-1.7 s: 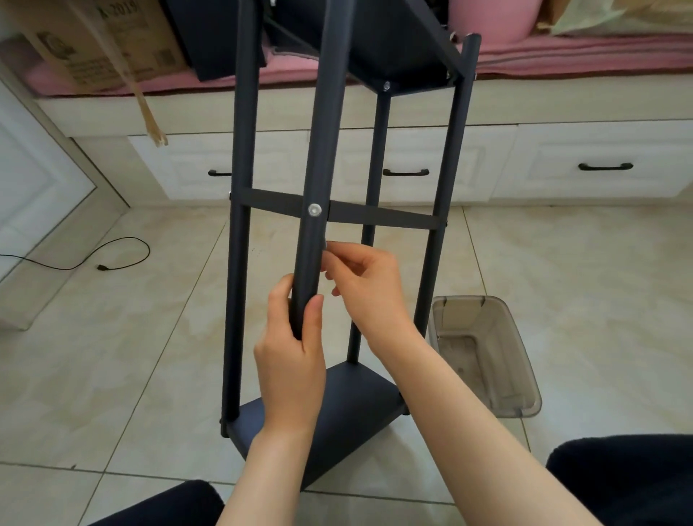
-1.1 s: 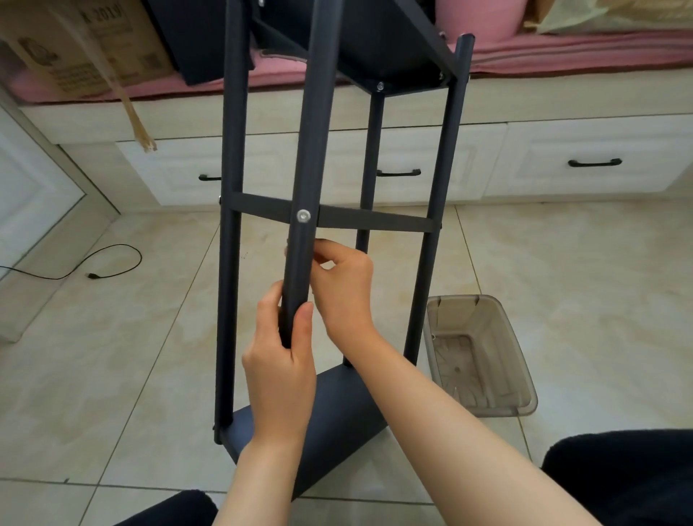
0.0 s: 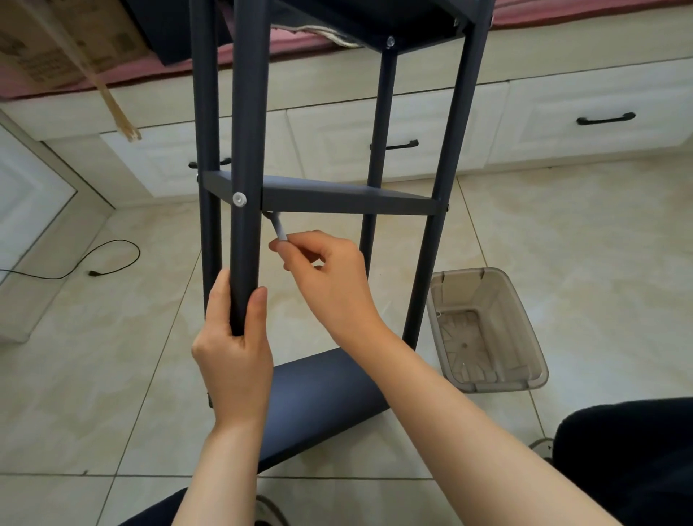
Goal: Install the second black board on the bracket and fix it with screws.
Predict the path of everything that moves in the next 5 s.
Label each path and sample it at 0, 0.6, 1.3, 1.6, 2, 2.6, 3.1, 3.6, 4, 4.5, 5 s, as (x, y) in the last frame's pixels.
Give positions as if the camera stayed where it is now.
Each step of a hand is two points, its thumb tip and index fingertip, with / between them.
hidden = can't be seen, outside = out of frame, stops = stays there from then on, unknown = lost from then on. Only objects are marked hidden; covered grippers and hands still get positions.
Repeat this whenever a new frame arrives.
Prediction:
black three-tier shelf rack: (316, 195) (321, 197) (318, 197) (317, 196) (321, 196) (328, 197) (325, 197) (329, 198) (333, 198) (334, 199) (339, 207)
small silver wrench: (278, 227) (285, 224) (274, 216) (278, 218) (282, 222) (294, 225) (288, 223) (283, 222) (315, 239) (352, 258) (483, 147)
left hand: (254, 289)/(237, 265) (259, 288)/(241, 262) (257, 290)/(238, 263) (256, 290)/(239, 265) (260, 289)/(243, 262) (265, 288)/(248, 259) (264, 288)/(245, 260) (266, 290)/(248, 262) (265, 290)/(246, 261) (277, 293)/(255, 261) (272, 319)/(250, 284)
right hand: (282, 244)/(272, 249) (287, 239)/(278, 244) (274, 226)/(272, 221) (264, 219)/(261, 222) (287, 240)/(277, 239) (300, 239)/(283, 241) (295, 236)/(283, 241) (282, 235)/(276, 233) (282, 225)/(278, 235) (349, 276)/(338, 277) (470, 167)/(464, 163)

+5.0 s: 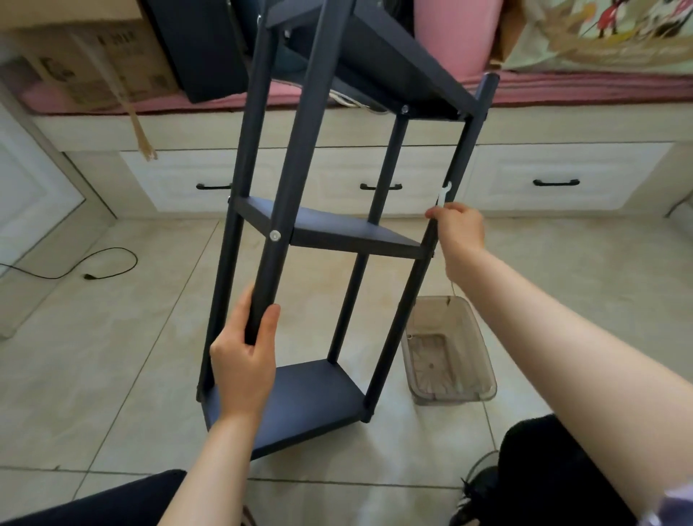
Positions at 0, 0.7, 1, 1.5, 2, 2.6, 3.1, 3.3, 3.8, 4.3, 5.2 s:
black three-tier shelf rack: (330, 230) (296, 234) (297, 268) (317, 280) (313, 277) (299, 281) (273, 263) (256, 267) (289, 263) (293, 262) (297, 257)
small silver wrench: (443, 196) (374, 229) (368, 252) (381, 245) (345, 223) (310, 210) (257, 176) (282, 258) (294, 287) (288, 281) (289, 275)
left hand: (272, 308)/(258, 280) (198, 309)/(196, 298) (214, 347)/(216, 347) (226, 340)/(230, 338) (236, 337)/(219, 327) (367, 323)/(362, 312) (271, 315)/(273, 327) (252, 323)/(249, 328) (253, 320)/(254, 304) (260, 318)/(259, 292) (266, 315)/(263, 289)
right hand: (433, 210)/(429, 207) (374, 248)/(374, 244) (373, 267)/(371, 273) (381, 259)/(375, 267) (348, 238)/(338, 244) (313, 229)/(303, 238) (265, 202)/(259, 215) (286, 274)/(283, 282) (300, 299)/(300, 313) (293, 289)/(284, 296) (287, 280)/(283, 287)

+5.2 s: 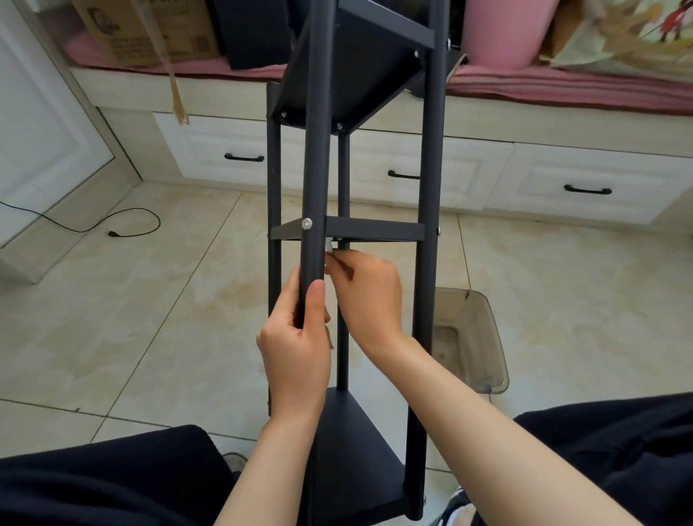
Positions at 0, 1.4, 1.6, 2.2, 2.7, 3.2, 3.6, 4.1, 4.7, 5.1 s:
black three-tier shelf rack: (344, 229) (356, 232) stops
small silver wrench: (329, 247) (346, 249) (344, 250) (332, 246) (327, 242) (339, 254) (333, 251) (330, 249) (323, 242) (351, 258)
right hand: (328, 252)/(321, 259) (351, 256)/(338, 258) (349, 258)/(337, 260) (331, 251)/(326, 247) (325, 247)/(317, 247) (344, 264)/(330, 274) (338, 261)/(324, 274) (335, 258)/(322, 268) (324, 246)/(320, 244) (321, 243)/(317, 239)

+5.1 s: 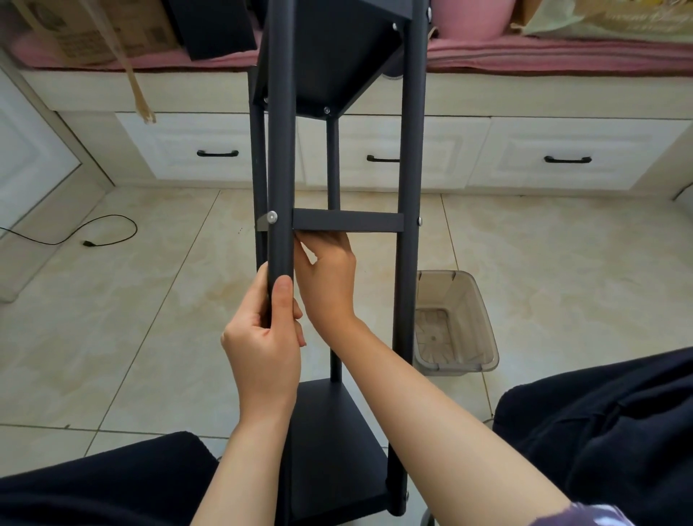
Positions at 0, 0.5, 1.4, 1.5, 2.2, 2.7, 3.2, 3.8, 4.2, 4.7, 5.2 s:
black three-tier shelf rack: (330, 220) (345, 229) (354, 233) (349, 233) (352, 238) (344, 253) (326, 253) (318, 252) (332, 249) stops
small silver wrench: (324, 248) (368, 269) (422, 132) (416, 133) (385, 120) (327, 128) (306, 154) (348, 289) (322, 274) (331, 271) (330, 267)
left hand: (277, 279)/(276, 254) (283, 288)/(278, 264) (290, 299)/(281, 273) (289, 302)/(284, 287) (271, 282)/(283, 294) (376, 335)/(355, 319) (324, 335)/(314, 359) (313, 328)/(299, 318) (321, 325)/(307, 311) (322, 324)/(310, 306) (323, 325)/(313, 310)
right hand: (294, 235)/(289, 232) (363, 286)/(346, 290) (404, 163)/(392, 169) (398, 164)/(386, 170) (373, 152)/(354, 161) (318, 159)/(301, 164) (303, 179)/(287, 186) (355, 301)/(343, 315) (325, 281)/(311, 296) (341, 283)/(324, 295) (337, 276)/(322, 281)

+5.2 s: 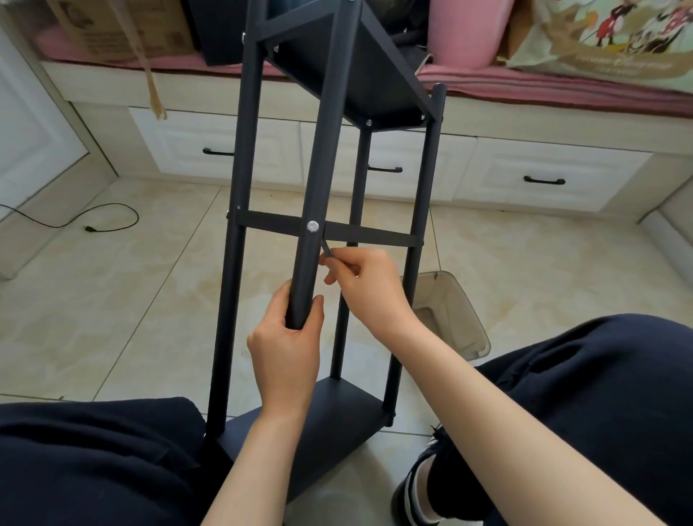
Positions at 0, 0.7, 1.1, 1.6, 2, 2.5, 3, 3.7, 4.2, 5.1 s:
small silver wrench: (326, 248) (329, 247) (315, 244) (316, 240) (308, 241) (305, 242) (306, 242) (302, 234) (305, 240) (308, 243)
left hand: (317, 296)/(309, 284) (316, 296)/(312, 279) (303, 286)/(297, 272) (297, 282)/(291, 279) stops
right hand: (332, 256)/(318, 260) (331, 254)/(319, 251) (316, 256)/(304, 254) (318, 248)/(303, 248) (313, 250)/(299, 254) (311, 253)/(299, 254) (313, 252)/(302, 252) (301, 242)/(299, 237) (308, 253)/(296, 253) (317, 254)/(305, 257)

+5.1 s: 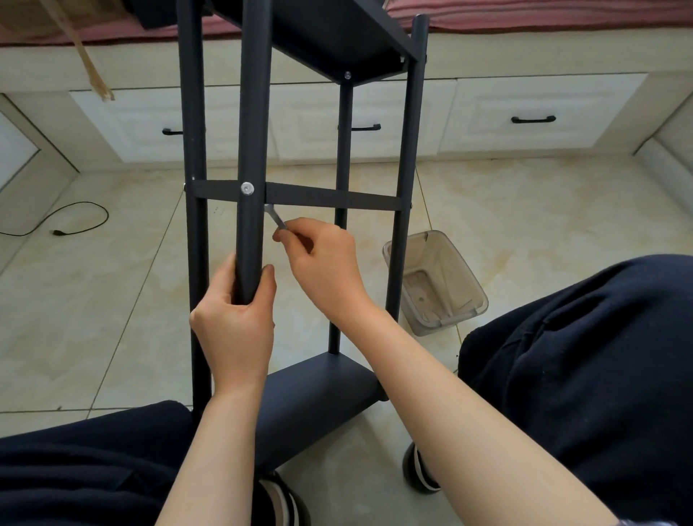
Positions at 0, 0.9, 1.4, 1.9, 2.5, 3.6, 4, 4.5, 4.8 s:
black three-tier shelf rack: (296, 195) (298, 195) (291, 194) (297, 199) (300, 206) (312, 222) (307, 226) (317, 229) (335, 233)
small silver wrench: (276, 218) (273, 209) (313, 207) (353, 206) (426, 181) (399, 129) (374, 126) (344, 121) (317, 112)
left hand: (266, 264)/(259, 261) (270, 267)/(261, 260) (263, 264)/(263, 268) (267, 270)/(258, 261) (266, 282)/(264, 299) (220, 286)/(221, 303) (222, 301)/(216, 298) (386, 302)/(352, 269) (332, 301)/(308, 283)
right hand: (288, 229)/(275, 234) (276, 215)/(272, 214) (266, 210)/(261, 210) (354, 221)/(348, 235) (433, 197)/(430, 206) (393, 154)/(386, 160) (372, 151)/(363, 159) (333, 148)/(324, 154) (309, 144)/(300, 153)

